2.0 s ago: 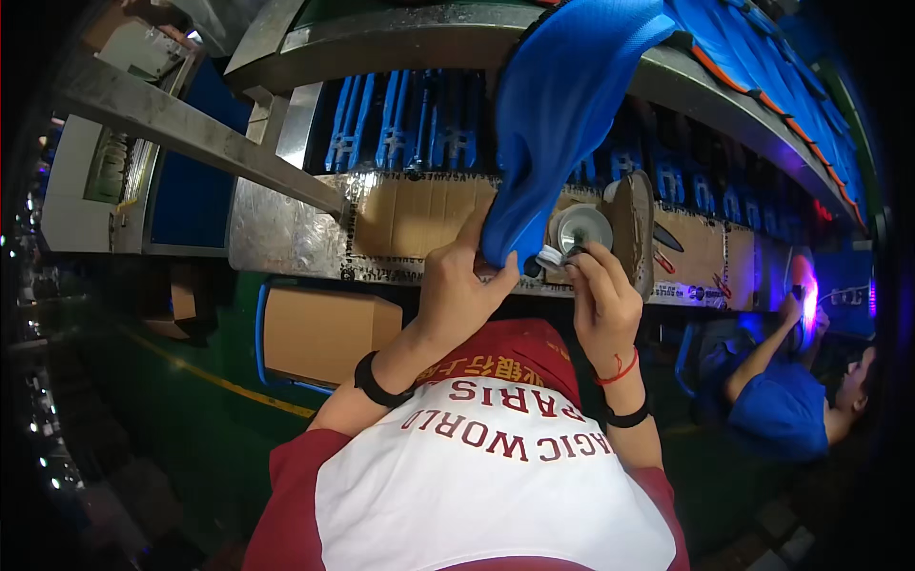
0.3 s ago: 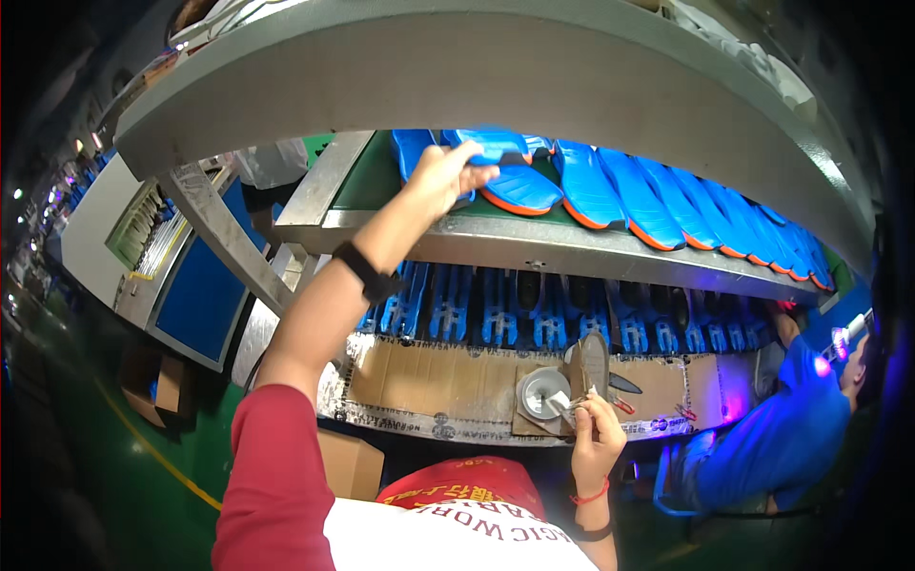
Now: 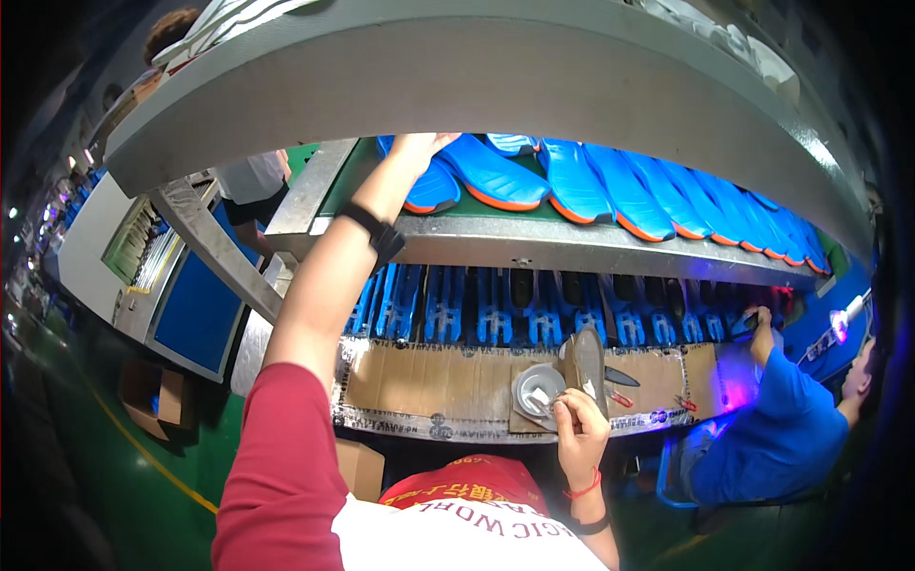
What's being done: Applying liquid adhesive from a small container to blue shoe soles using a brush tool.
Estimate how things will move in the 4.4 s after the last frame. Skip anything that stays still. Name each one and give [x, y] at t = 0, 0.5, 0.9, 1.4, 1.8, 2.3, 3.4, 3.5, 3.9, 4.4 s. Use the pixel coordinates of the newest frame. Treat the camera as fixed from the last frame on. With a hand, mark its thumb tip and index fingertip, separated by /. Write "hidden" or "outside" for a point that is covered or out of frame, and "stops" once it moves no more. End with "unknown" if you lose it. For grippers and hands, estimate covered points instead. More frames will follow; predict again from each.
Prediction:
metal clip brush with white pad: [542, 398] [515, 403] hidden hidden hidden [504, 439] [513, 433] [512, 434] [527, 426] [517, 405]
left hand: [454, 106]/[453, 101] [500, 379]/[495, 365] [518, 429]/[513, 404] [532, 431]/[517, 415] [541, 435]/[531, 421] [503, 438]/[496, 425] [503, 439]/[501, 424] [503, 441]/[501, 426] [520, 435]/[515, 420] [507, 413]/[501, 401]
right hand: [561, 406]/[564, 402] [532, 405]/[532, 399] [521, 416]/[515, 406] [540, 425]/[535, 417] [556, 427]/[545, 419] [633, 376]/[634, 377] [616, 394]/[620, 394] [620, 387]/[625, 387] [601, 393]/[607, 392] [603, 391]/[606, 393]

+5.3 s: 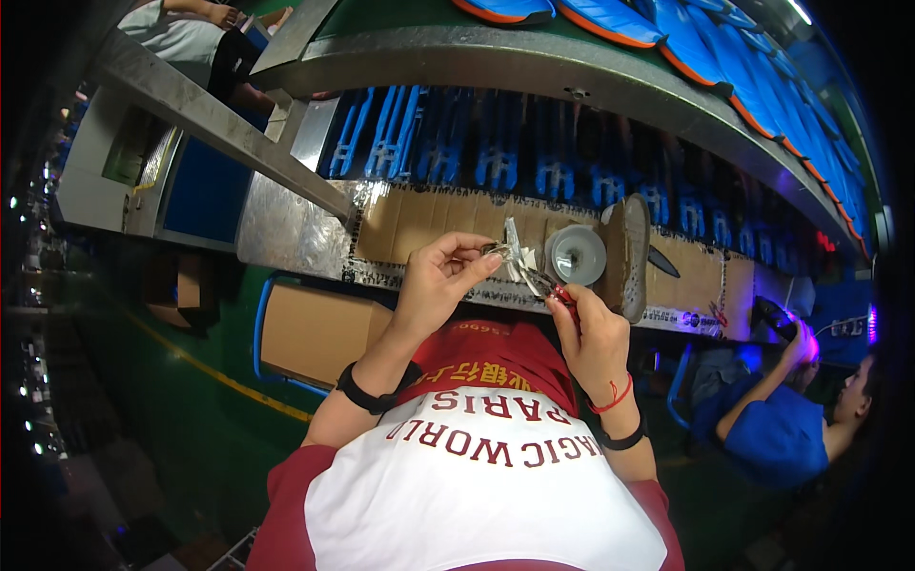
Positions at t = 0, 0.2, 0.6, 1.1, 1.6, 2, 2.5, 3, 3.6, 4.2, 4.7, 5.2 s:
metal clip brush with white pad: [510, 250] [510, 255] [515, 255] [516, 256] [509, 254] [505, 243] [507, 246] [503, 241] [506, 247] [502, 239] stops
red-handled snips: [550, 288] [553, 286] [566, 270] [564, 271] [555, 270] [560, 270] [555, 263] [547, 273] [555, 257] [546, 258] [552, 246] [548, 258]
small white cloth scrap: [528, 258] [529, 257] [544, 236] [537, 236] [526, 239] [533, 240] [524, 236] [521, 249] [522, 236] [516, 234] [515, 227] [517, 236]
left hand: [496, 261]/[491, 245] [498, 266]/[493, 251] [497, 263]/[497, 251] [490, 261]/[499, 249] [480, 259]/[493, 249] [483, 249]/[490, 240] [483, 251]/[492, 241] [481, 247]/[489, 237] [485, 251]/[490, 243] [483, 247]/[487, 237] stops
right hand: [552, 305]/[566, 293] [550, 301]/[564, 292] [563, 285]/[576, 276] [561, 283]/[570, 274] [554, 285]/[564, 276] [559, 287]/[570, 276] [556, 277]/[563, 269] [556, 283]/[550, 291] [554, 270]/[569, 260] [547, 276]/[560, 265] [549, 260]/[561, 249] [550, 273]/[563, 260]

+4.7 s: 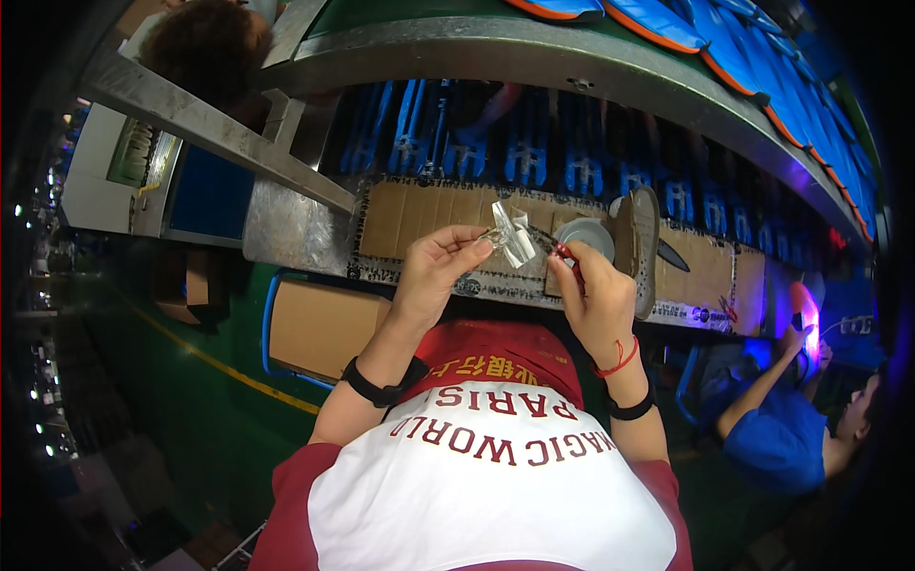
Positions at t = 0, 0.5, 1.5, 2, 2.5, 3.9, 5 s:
metal clip brush with white pad: [505, 236] [504, 236] [512, 278] [513, 275] [514, 272] [510, 266] hidden
red-handled snips: [558, 248] [553, 262] [555, 281] [555, 278] [554, 275] [547, 264] [541, 251]
small white cloth scrap: [520, 226] [522, 236] [512, 247] [513, 241] [520, 246] [514, 239] [512, 226]
left hand: [483, 244]/[489, 231] [479, 246]/[486, 233] [474, 291]/[491, 283] [476, 289]/[494, 281] [477, 287]/[496, 276] [479, 285]/[495, 273] unknown
right hand: [555, 263]/[567, 252] [556, 277]/[569, 263] [556, 297]/[564, 283] unknown

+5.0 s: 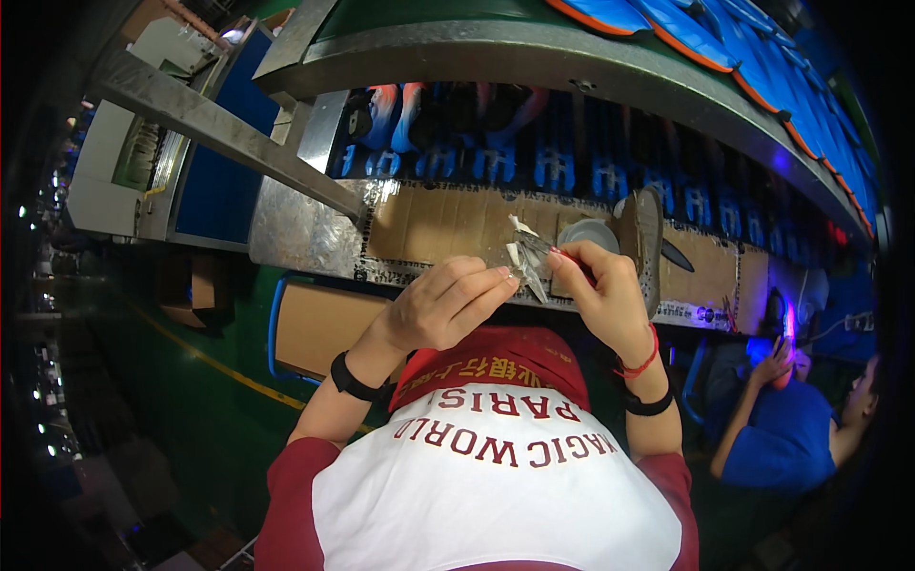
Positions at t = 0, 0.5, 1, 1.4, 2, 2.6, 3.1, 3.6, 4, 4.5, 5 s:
metal clip brush with white pad: hidden [520, 268] [520, 268] [520, 273] [520, 277] [520, 282] [508, 277] [502, 269] [519, 270] [510, 255] [511, 257]
red-handled snips: [550, 251] [549, 253] [556, 262] [559, 248] [551, 264] [549, 263] [540, 269] [535, 249] [557, 257] [551, 252] [548, 249]
small white cloth scrap: [522, 227] [515, 234] [520, 238] [524, 224] [519, 241] [515, 243] [507, 249] [497, 227] hidden hidden hidden
right hand: [556, 260]/[558, 262] [551, 264]/[559, 265] [557, 276]/[568, 272] [562, 263]/[572, 258] [556, 279]/[568, 273] [555, 276]/[563, 270] [547, 281]/[554, 275] [542, 261]/[548, 256] [562, 260]/[569, 260] stops

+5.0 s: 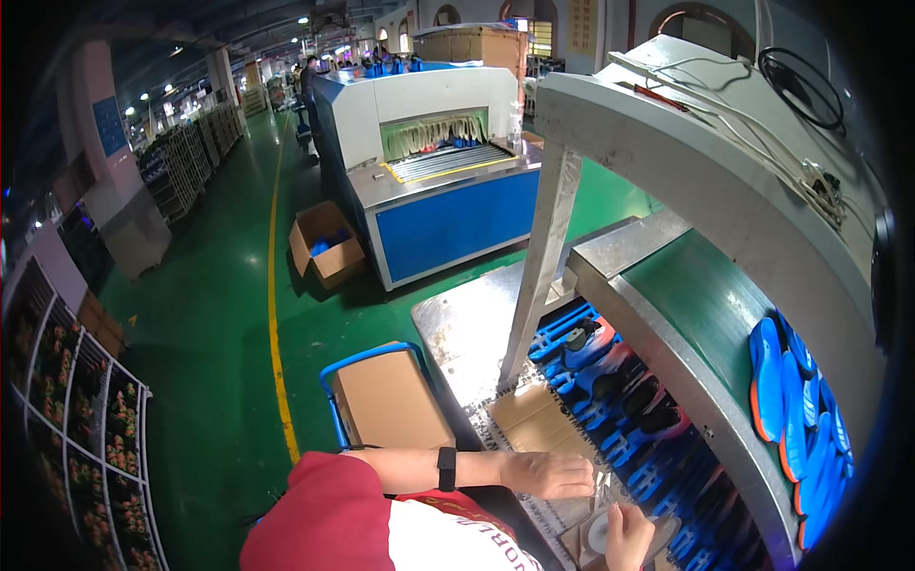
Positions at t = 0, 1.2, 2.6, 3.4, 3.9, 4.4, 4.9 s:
metal clip brush with white pad: [599, 487] [595, 477] [595, 470] [586, 480] stops
left hand: [570, 493]/[593, 488] [570, 484]/[585, 478] [560, 476]/[580, 473] [556, 483]/[573, 482] [554, 480]/[571, 479] [554, 477]/[574, 478] [560, 477]/[574, 468]

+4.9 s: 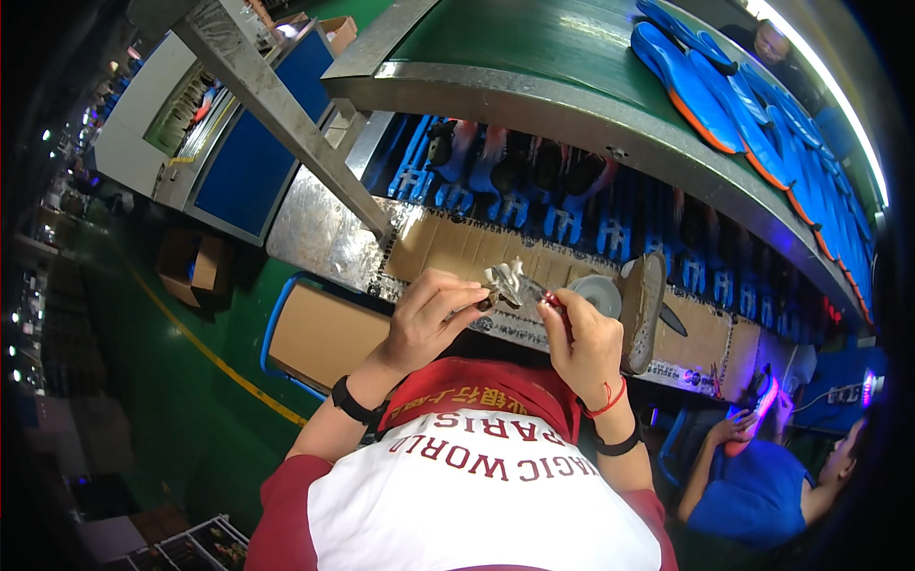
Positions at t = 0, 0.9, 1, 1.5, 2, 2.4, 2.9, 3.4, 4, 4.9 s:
metal clip brush with white pad: [499, 290] [502, 271] [500, 277] [538, 291] [562, 308] [565, 307] [570, 308] [565, 317] [544, 326] [561, 331]
red-handled snips: [545, 295] [660, 266] hidden hidden hidden hidden hidden hidden hidden [659, 318]
small white cloth scrap: [512, 273] [653, 242] hidden hidden hidden hidden hidden hidden hidden [644, 305]
left hand: [477, 309]/[478, 294] [497, 293]/[488, 269] [496, 295]/[486, 271] [534, 301]/[527, 278] [557, 318]/[549, 296] [559, 321]/[547, 300] [563, 321]/[552, 302] [557, 324]/[549, 307] [533, 332]/[526, 316] [551, 337]/[546, 320]
right hand: [547, 308]/[557, 299] [666, 275]/[665, 272] [687, 280]/[687, 279] [675, 318]/[682, 335] [667, 314]/[675, 330] [657, 307]/[663, 315] [657, 306]/[661, 312] [664, 316]/[664, 319] [658, 314]/[661, 319] [657, 326]/[659, 325]

